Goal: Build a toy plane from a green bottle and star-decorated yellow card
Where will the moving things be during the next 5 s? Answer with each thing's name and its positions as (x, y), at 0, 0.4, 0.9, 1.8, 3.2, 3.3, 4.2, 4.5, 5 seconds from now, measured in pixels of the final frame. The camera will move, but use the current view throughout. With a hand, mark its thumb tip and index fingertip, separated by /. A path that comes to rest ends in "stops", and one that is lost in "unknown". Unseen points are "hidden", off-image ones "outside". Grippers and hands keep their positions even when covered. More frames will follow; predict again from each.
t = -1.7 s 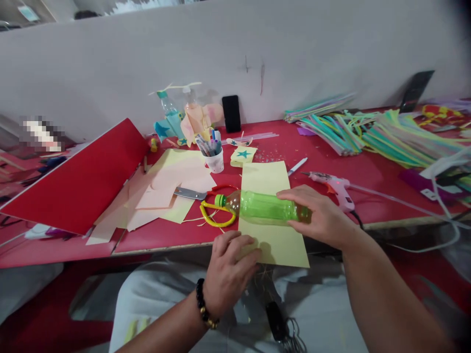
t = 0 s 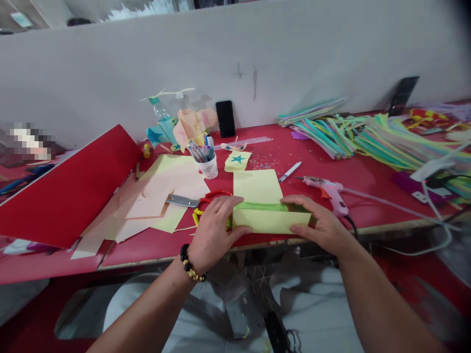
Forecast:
green plastic bottle: (258, 209) (262, 209) (246, 215) (242, 216) (222, 224) (221, 224) (212, 219) (203, 214) (247, 214)
long yellow card sheet: (262, 203) (264, 203) (263, 199) (263, 197) (252, 185) (252, 186) (251, 198) (255, 199) (264, 202)
red and yellow handled scissors: (196, 205) (196, 205) (196, 205) (196, 205) (169, 200) (168, 200) (174, 196) stops
left hand: (250, 227)/(244, 202) (251, 225)/(243, 198) (277, 243)/(286, 216) (271, 230)/(284, 213) (266, 227)/(286, 214) unknown
right hand: (290, 226)/(284, 203) (294, 225)/(287, 202) (293, 229)/(286, 204) (259, 177)/(259, 171) unknown

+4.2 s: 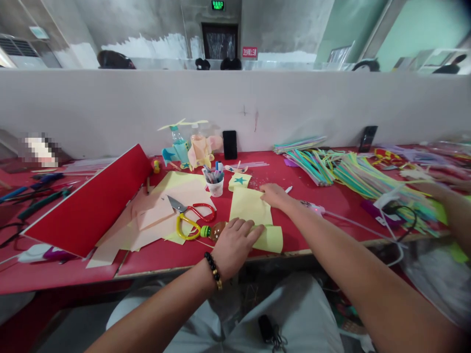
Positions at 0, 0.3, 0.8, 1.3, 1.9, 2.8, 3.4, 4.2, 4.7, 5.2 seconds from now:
green plastic bottle: (222, 232) (215, 228) (251, 229) (245, 232) (257, 238) (250, 235) (252, 231) (248, 231) stops
long yellow card sheet: (255, 216) (257, 217) (265, 220) (263, 224) (261, 229) (255, 230) (257, 223) (262, 227) (262, 233) (263, 232)
left hand: (251, 240)/(262, 227) (249, 241)/(262, 223) (252, 239)/(263, 220) (251, 245)/(261, 223) (254, 250)/(264, 225) (250, 214)/(250, 203) (251, 208)/(245, 205) (261, 252)/(263, 222) (249, 249)/(262, 227) (245, 249)/(266, 229)
right hand: (257, 197)/(257, 191) (272, 195)/(270, 192) (282, 246)/(282, 216) (282, 253)/(280, 220) (271, 251)/(274, 228) (270, 251)/(273, 228) (271, 247)/(274, 225) (268, 248)/(272, 226) (263, 213)/(264, 207) unknown

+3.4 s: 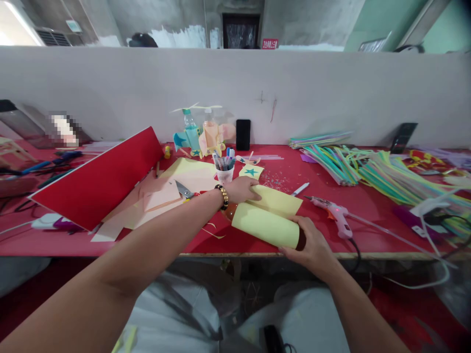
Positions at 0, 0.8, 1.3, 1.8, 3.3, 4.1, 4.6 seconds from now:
long yellow card sheet: (268, 217) (273, 222) (272, 228) (274, 227) (264, 221) (265, 224) (268, 224)
left hand: (262, 200)/(256, 196) (271, 249)/(276, 215) (257, 244)/(274, 221) (253, 243)/(278, 224) (277, 221)/(278, 218) (257, 224)/(279, 221) (259, 226)/(274, 218)
right hand: (282, 245)/(288, 221) (279, 245)/(285, 222) (275, 207)/(275, 202) unknown

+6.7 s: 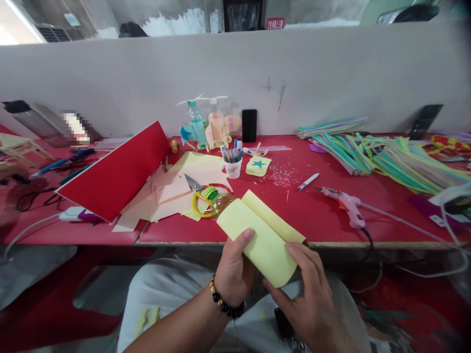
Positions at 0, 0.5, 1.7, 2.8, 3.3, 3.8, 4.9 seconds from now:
green plastic bottle: (252, 238) (255, 236) (255, 245) (267, 285) (264, 278) (277, 213) (273, 208)
long yellow card sheet: (261, 240) (262, 240) (260, 253) (268, 304) (263, 297) (275, 229) (262, 226)
left hand: (251, 229)/(255, 217) (252, 235)/(262, 228) (251, 245)/(267, 230) (255, 282)/(294, 276) (245, 266)/(290, 277) (241, 242)/(243, 203) (259, 212)/(252, 185)
right hand: (274, 276)/(288, 248) (273, 277)/(288, 248) (290, 286)/(300, 245) (269, 232)/(255, 204) (283, 246)/(257, 193) (295, 198)/(300, 179) (284, 222)/(280, 197)

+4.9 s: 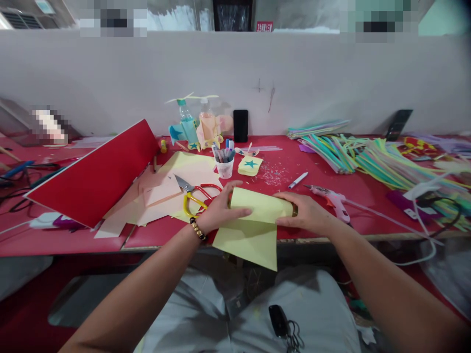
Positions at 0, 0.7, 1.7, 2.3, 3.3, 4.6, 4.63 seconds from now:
left hand: (251, 211)/(244, 185) (246, 221)/(244, 185) (240, 213)/(248, 186) (240, 210)/(247, 187) (236, 212)/(248, 190) (233, 216)/(245, 200) (233, 216)/(244, 200)

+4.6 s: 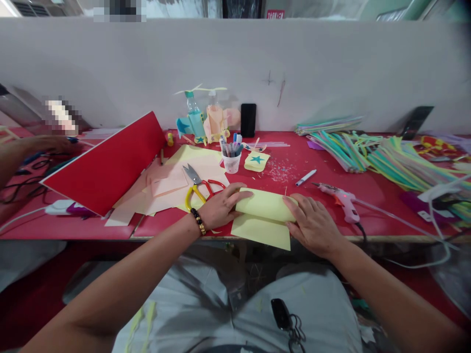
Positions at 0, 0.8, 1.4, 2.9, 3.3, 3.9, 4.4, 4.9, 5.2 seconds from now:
green plastic bottle: (269, 206) (269, 208) (269, 209) (277, 202) (279, 202) stops
long yellow card sheet: (263, 217) (264, 216) (264, 216) (267, 206) (268, 207) (269, 206) (269, 206) (269, 202) (270, 200)
pink hot glue gun: (344, 200) (344, 200) (344, 200) (344, 200) (345, 198) (351, 231) (317, 234) (280, 222) (271, 216)
left hand: (240, 211)/(252, 195) (239, 212)/(252, 192) (243, 212)/(250, 195) (258, 206)/(265, 185) (258, 207)/(265, 187) (257, 199)/(265, 186) stops
right hand: (289, 221)/(284, 199) (290, 222)/(283, 202) (287, 227)/(285, 204) (285, 219)/(287, 196) (340, 206)/(351, 209) (342, 252)/(339, 242) (309, 255)/(309, 239) (279, 235)/(277, 220) (270, 229)/(269, 217)

